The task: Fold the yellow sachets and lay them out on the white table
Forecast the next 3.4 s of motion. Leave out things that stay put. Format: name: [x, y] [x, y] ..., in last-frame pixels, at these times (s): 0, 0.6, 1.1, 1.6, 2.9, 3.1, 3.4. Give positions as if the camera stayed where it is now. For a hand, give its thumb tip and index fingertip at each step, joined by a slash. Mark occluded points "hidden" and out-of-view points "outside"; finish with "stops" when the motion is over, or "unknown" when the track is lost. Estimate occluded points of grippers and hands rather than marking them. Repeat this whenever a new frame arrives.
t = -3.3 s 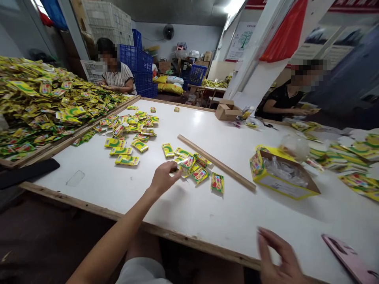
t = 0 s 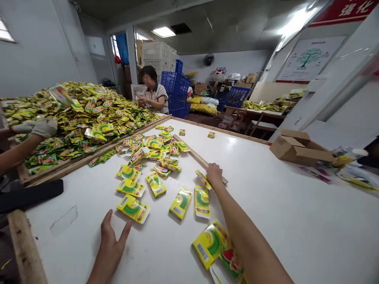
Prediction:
wooden stick: [198, 159] [192, 181] [258, 254] outside outside stops
yellow sachet: hidden hidden [199, 273] outside outside outside outside
yellow sachet: hidden [144, 213] outside outside stops
yellow sachet: hidden hidden [135, 266] outside stops
yellow sachet: hidden hidden [149, 226] [172, 246] stops
yellow sachet: hidden hidden [191, 243] outside stops
yellow sachet: hidden hidden [134, 220] [156, 234] stops
yellow sachet: hidden hidden [165, 227] [191, 248] stops
yellow sachet: [210, 243] [210, 243] outside hidden hidden hidden hidden
left hand: [129, 222]/[112, 211] [96, 180]/[92, 175] [143, 203]/[147, 196] [152, 249]/[148, 222] outside outside outside
right hand: [206, 169]/[209, 166] [226, 196]/[214, 187] outside outside unknown

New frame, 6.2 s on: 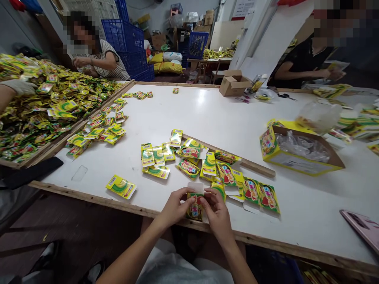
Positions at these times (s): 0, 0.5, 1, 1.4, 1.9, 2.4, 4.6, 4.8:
yellow sachet: [121, 187] [121, 187] [121, 187] [121, 187] [121, 187] [121, 187] [160, 206] [180, 206]
left hand: [195, 199]/[198, 195] [195, 194]/[196, 187] [198, 192]/[198, 192] [197, 198]/[199, 196] [196, 199]/[199, 193] [196, 202]/[199, 193] [160, 186]/[166, 187] [183, 187]/[187, 184]
right hand: [201, 198]/[204, 192] [203, 196]/[203, 189] [201, 192]/[200, 192] [202, 200]/[200, 197] [200, 202]/[200, 194] [201, 202]/[200, 193] [222, 214]/[221, 204] [189, 204]/[191, 193]

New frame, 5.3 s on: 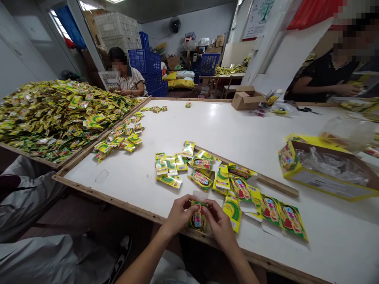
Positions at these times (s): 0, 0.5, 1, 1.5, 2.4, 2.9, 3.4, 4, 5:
yellow sachet: [170, 181] [170, 181] [170, 181] [170, 181] [170, 181] [172, 181] [190, 198] [196, 214] [197, 213]
left hand: [199, 205]/[199, 202] [201, 205]/[201, 202] [200, 203]/[201, 202] [200, 208]/[202, 203] [199, 208]/[201, 201] [175, 187]/[178, 180] [187, 185]/[189, 185] [196, 204]/[199, 205] [198, 199]/[199, 200]

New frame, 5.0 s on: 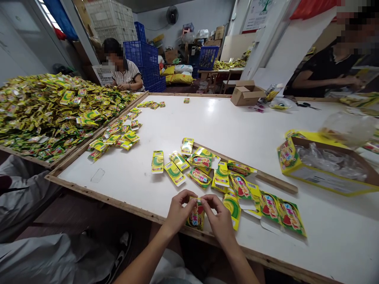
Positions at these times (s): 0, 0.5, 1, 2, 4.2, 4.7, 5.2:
yellow sachet: [175, 174] [174, 170] [194, 204] [199, 215] hidden hidden hidden
yellow sachet: [200, 177] [200, 177] [200, 177] [200, 177] [200, 178] [198, 207] [204, 216]
left hand: [197, 198]/[198, 198] [186, 192]/[187, 180] [187, 188]/[189, 191] [199, 203]/[195, 190] [193, 177]/[191, 175] [195, 197]/[196, 195] [204, 205]/[208, 205]

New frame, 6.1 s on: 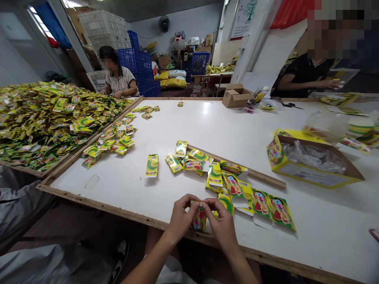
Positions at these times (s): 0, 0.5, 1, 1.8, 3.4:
yellow sachet: [152, 165] [152, 165] [175, 182] [195, 215] hidden
left hand: [199, 203]/[201, 203] [174, 179]/[169, 169] [173, 190]/[170, 178] [193, 205]/[194, 201] [181, 170]/[176, 161]

